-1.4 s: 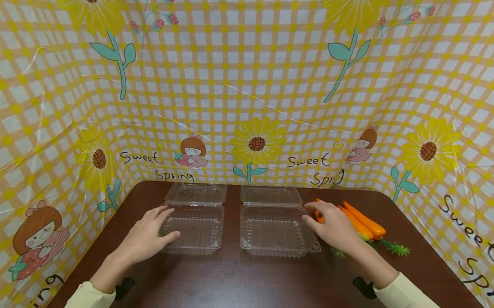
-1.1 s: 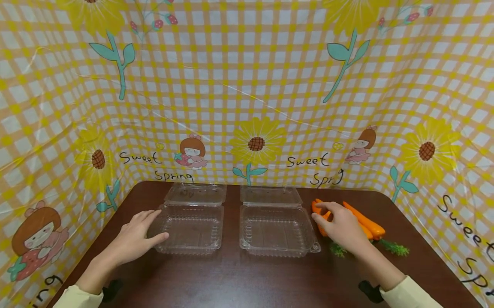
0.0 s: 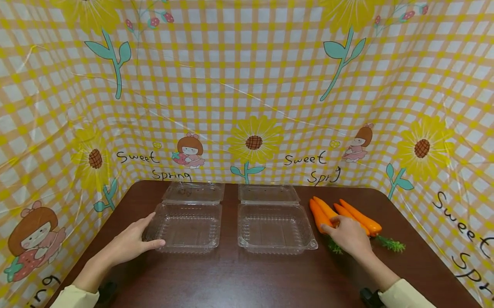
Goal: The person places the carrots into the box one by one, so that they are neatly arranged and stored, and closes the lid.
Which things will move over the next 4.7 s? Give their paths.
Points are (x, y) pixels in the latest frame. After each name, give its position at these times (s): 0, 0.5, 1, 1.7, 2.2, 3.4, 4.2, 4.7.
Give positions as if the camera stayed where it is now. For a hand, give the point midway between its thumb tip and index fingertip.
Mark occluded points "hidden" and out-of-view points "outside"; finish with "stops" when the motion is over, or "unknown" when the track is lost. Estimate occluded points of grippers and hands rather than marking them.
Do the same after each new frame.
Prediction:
deep orange carrot with green leaves: (321, 218) (321, 218) (317, 217) (319, 210) (311, 199) (230, 188) (193, 206) (189, 219)
right hand: (337, 222) (335, 230) (334, 230) (335, 219) (329, 203) (253, 189) (217, 203) (213, 214)

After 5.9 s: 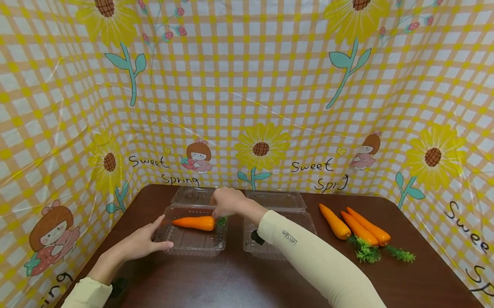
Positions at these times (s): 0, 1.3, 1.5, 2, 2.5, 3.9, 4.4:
right hand: (225, 210) (287, 206) (298, 206) (323, 210) (343, 213) (355, 234) (355, 233)

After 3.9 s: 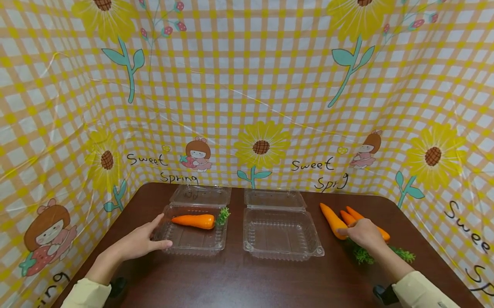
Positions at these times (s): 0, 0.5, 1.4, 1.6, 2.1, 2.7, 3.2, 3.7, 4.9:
yellow-orange carrot with green leaves: (335, 222) (335, 222) (329, 210) (323, 206) (298, 197) (263, 195) (235, 199) (210, 208) (193, 231)
right hand: (355, 233) (355, 233) (348, 215) (342, 210) (320, 202) (285, 197) (259, 201) (237, 209) (222, 228)

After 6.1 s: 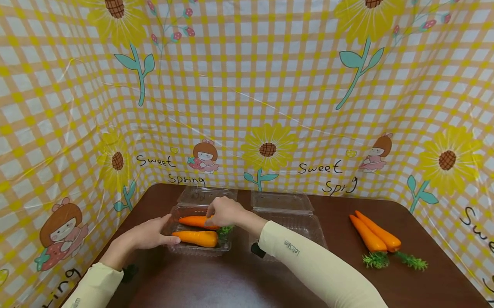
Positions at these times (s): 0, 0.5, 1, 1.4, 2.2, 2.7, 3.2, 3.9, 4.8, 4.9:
left hand: (190, 225) (194, 210) (194, 197) (192, 198) (194, 202) (194, 199) (193, 189) (189, 182) (182, 187) (181, 188)
right hand: (220, 221) (237, 207) (244, 200) (247, 202) (249, 202) (251, 200) (252, 194) (250, 191) (246, 195) (246, 197)

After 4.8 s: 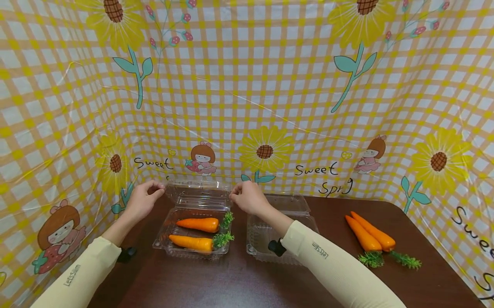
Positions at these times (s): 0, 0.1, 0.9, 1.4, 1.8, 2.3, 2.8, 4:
left hand: (180, 188) (179, 190) (175, 209) (174, 221) (175, 228) (174, 230) (174, 240) (175, 236)
right hand: (244, 196) (243, 198) (242, 216) (243, 226) (243, 230) (244, 238) (245, 246) (239, 238)

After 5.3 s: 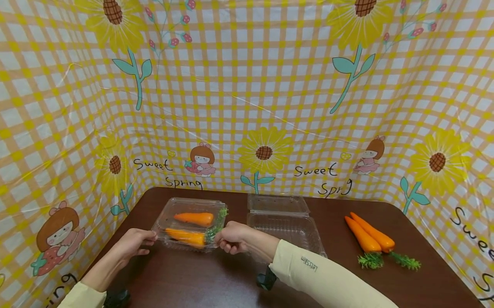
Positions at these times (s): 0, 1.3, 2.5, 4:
left hand: (173, 235) (172, 233) (224, 220) (268, 234)
right hand: (229, 243) (230, 242) (286, 214) (353, 223)

